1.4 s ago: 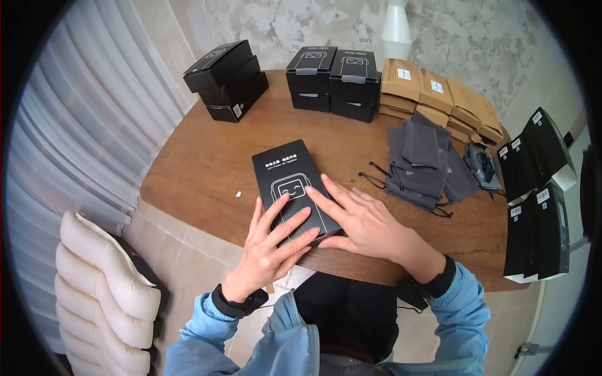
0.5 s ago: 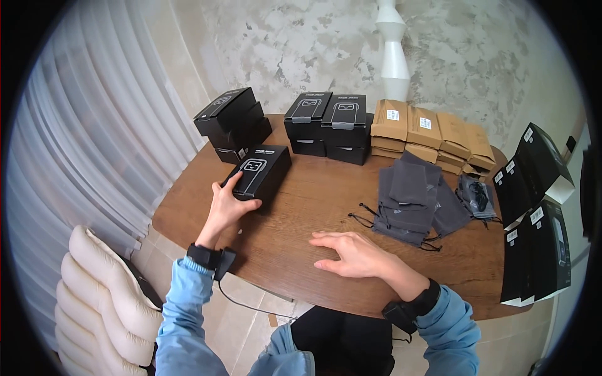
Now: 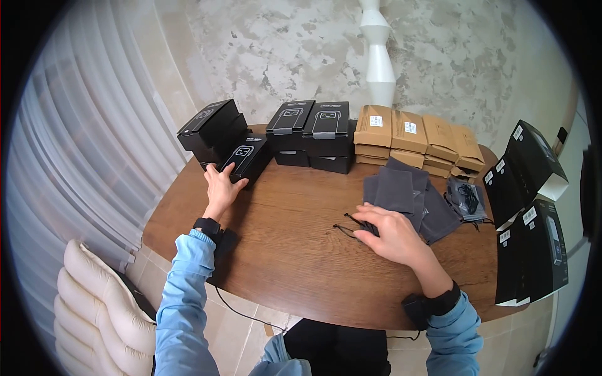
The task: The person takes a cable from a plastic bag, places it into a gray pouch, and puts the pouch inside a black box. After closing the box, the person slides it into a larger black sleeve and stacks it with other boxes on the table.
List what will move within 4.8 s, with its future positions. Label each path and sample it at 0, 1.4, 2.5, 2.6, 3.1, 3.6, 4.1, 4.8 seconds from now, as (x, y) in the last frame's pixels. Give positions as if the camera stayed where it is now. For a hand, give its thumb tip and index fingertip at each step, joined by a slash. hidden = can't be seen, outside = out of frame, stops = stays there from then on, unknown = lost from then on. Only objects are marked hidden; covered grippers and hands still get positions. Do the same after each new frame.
black box with robot face print: (245, 158) (253, 148) stops
black box with robot face print: (290, 122) (290, 121) (248, 247) (258, 252) (255, 225) stops
gray drawstring pouch: (395, 190) (395, 190) (392, 190) (393, 190) (404, 189) (438, 198) (446, 203) (448, 211)
coiled black cable: hidden hidden hidden hidden hidden (393, 199) (395, 195) (368, 208)
small clear plastic bag: hidden hidden hidden hidden hidden (403, 201) (403, 201) (389, 216)
left hand: (246, 182)/(231, 164) (306, 129)/(285, 120) (234, 258)/(211, 228) (237, 242)/(200, 186) (258, 289)/(274, 234) (292, 305)/(299, 258) (389, 206)/(390, 186) (371, 217)/(375, 196)
right hand: (358, 235)/(357, 217) (369, 227)/(369, 216) (398, 214)/(398, 198) (402, 213)/(403, 198) (432, 180)/(435, 180) (468, 183)/(467, 183) (473, 190)/(479, 186) (400, 199)/(400, 189)

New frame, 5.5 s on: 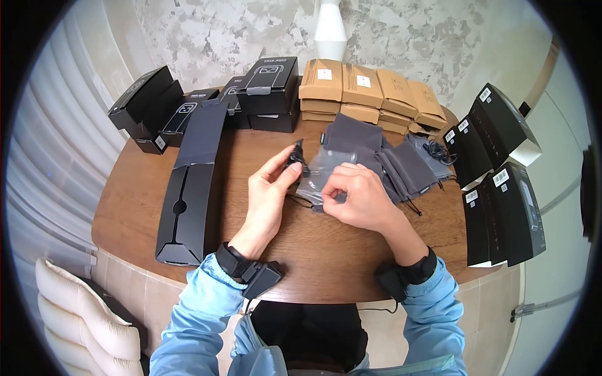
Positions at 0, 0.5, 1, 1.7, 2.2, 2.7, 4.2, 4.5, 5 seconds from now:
coiled black cable: (297, 157) (287, 153) (306, 178) (300, 188) (302, 181) (317, 182) (321, 207) (320, 198) (319, 195)
small clear plastic bag: (325, 173) (331, 178) (341, 164) (343, 158) (341, 153) (340, 162) (320, 200) (317, 191) (318, 190)
left hand: (297, 166)/(294, 148) (283, 155)/(285, 141) (314, 183)/(312, 171) (308, 175)/(311, 182) (302, 173)/(313, 174) (312, 180)/(312, 165) (309, 180)/(312, 175) (297, 172)/(307, 168) (295, 172)/(300, 169)
right hand: (329, 196)/(330, 194) (327, 192)/(328, 188) (335, 172)/(337, 172) (321, 183)/(327, 181) (324, 182)/(329, 181) (319, 187)/(327, 187) (333, 178)/(329, 181) (338, 169)/(333, 170) (334, 175)/(333, 176)

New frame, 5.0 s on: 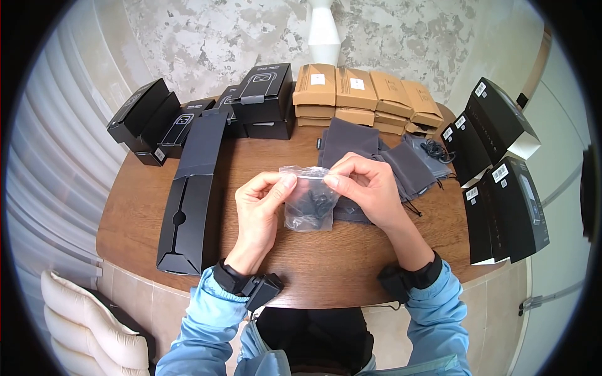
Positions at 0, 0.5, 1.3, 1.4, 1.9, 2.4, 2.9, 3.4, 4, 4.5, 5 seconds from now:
gray drawstring pouch: (350, 147) (350, 147) (348, 189) (349, 187) (344, 162) (319, 149) (315, 174) (324, 181) (324, 160) (311, 182) (303, 156)
coiled black cable: (313, 202) (316, 207) (366, 163) (364, 164) (340, 171) hidden hidden hidden hidden hidden hidden
small clear plastic bag: (309, 198) (312, 204) (365, 154) (363, 154) (358, 168) (334, 179) (316, 179) hidden hidden hidden hidden
left hand: (290, 180)/(294, 177) (305, 185)/(306, 182) (327, 203)/(329, 193) (326, 195)/(326, 188) (316, 172)/(318, 174) (318, 177)/(319, 176) (293, 162)/(298, 164) (283, 193)/(283, 136) (338, 212)/(335, 181) (300, 181)/(303, 159) (296, 179)/(290, 161)
right hand: (329, 181)/(328, 182) (322, 189)/(320, 186) (391, 133)/(387, 137) (394, 136)/(389, 140) (375, 174)/(379, 164) (348, 174)/(354, 175) (328, 182)/(328, 173) (320, 147)/(340, 120) (362, 115)/(361, 85) (340, 179)/(326, 178) (336, 175)/(305, 158)

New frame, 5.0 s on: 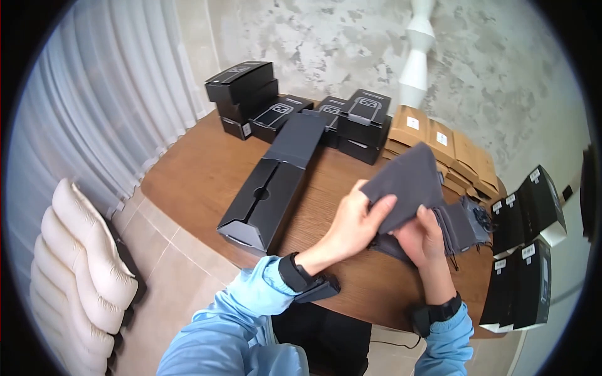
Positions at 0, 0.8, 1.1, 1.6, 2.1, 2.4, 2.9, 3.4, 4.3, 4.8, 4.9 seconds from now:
black box with robot face print: (266, 197) (263, 208) (261, 216) (265, 205) (264, 206) (265, 206) (269, 203) (264, 200) (278, 214) stops
gray drawstring pouch: (404, 186) (290, 168) (254, 162) (280, 185) (269, 199) (265, 202) (271, 207) hidden hidden hidden hidden
left hand: (391, 202)/(387, 185) (238, 224)/(239, 192) (222, 209)/(222, 184) (223, 221)/(224, 205) (230, 226)/(227, 205) (238, 231)/(222, 203) (254, 229)/(263, 213) (245, 218)/(245, 199) (278, 259)/(286, 234) (274, 259)/(285, 241) (273, 259)/(286, 243)
right hand: (424, 209)/(399, 187) (310, 160)/(302, 161) (261, 156)/(272, 150) (282, 174)/(307, 172) (267, 188)/(281, 188) (271, 195)/(275, 188) (290, 174)/(289, 147) (260, 240)/(270, 197) (292, 267)/(288, 206) (289, 266)/(312, 195) (288, 268)/(311, 191)

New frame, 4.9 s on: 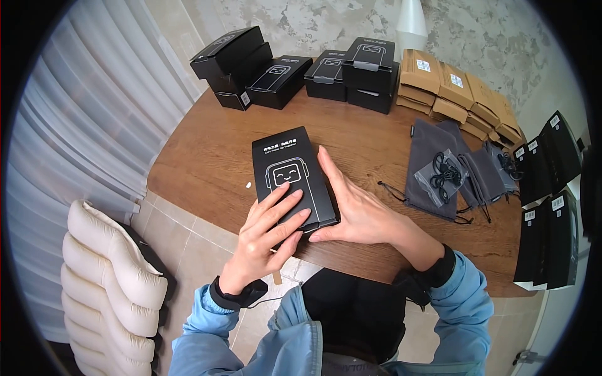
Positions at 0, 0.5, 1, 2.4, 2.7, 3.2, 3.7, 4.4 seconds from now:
black box with robot face print: (293, 181) (293, 182) (284, 171) (271, 66) stops
coiled black cable: (443, 175) (443, 175) (443, 175) (444, 175) (431, 182) (442, 167) (446, 156) (447, 148)
small clear plastic bag: (441, 178) (441, 178) (441, 178) (441, 178) (441, 178) (425, 195) (423, 173) (422, 167)
left hand: (295, 233)/(307, 212) (301, 240)/(309, 217) (290, 238)/(260, 187) (423, 191)/(430, 177) (417, 199)/(421, 189) (405, 204)/(415, 192) (410, 188)/(408, 186) (411, 179)/(408, 178)
right hand: (313, 240)/(326, 148) (316, 240)/(315, 162) (329, 232)/(327, 162) (443, 186)/(443, 164) (435, 200)/(428, 168) (442, 176)/(435, 159) (450, 152)/(440, 147) (451, 157)/(445, 136)

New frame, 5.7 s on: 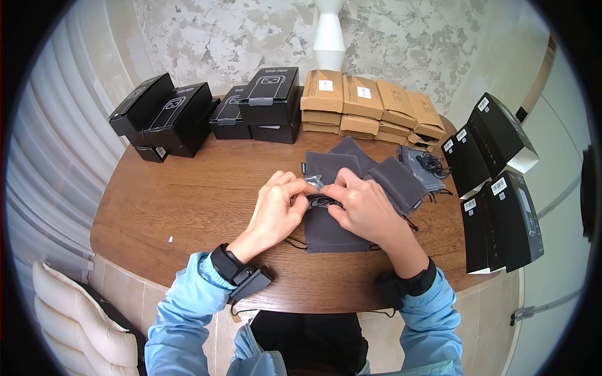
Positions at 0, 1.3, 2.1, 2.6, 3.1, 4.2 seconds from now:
coiled black cable: (324, 200) (311, 192) (318, 192) (314, 192) (326, 195) (304, 203)
small clear plastic bag: (313, 185) (309, 190) (319, 199) (314, 193) (323, 197) (303, 197)
left hand: (298, 195)/(310, 190) (299, 186)/(309, 170) (307, 187)/(314, 170) (301, 180)/(304, 164) (314, 194)/(312, 158) (297, 175)/(303, 182)
right hand: (331, 207)/(328, 194) (314, 199)/(316, 194) (319, 198)/(327, 186) (322, 194)/(328, 181) (335, 183)/(340, 184) (324, 191)/(328, 198)

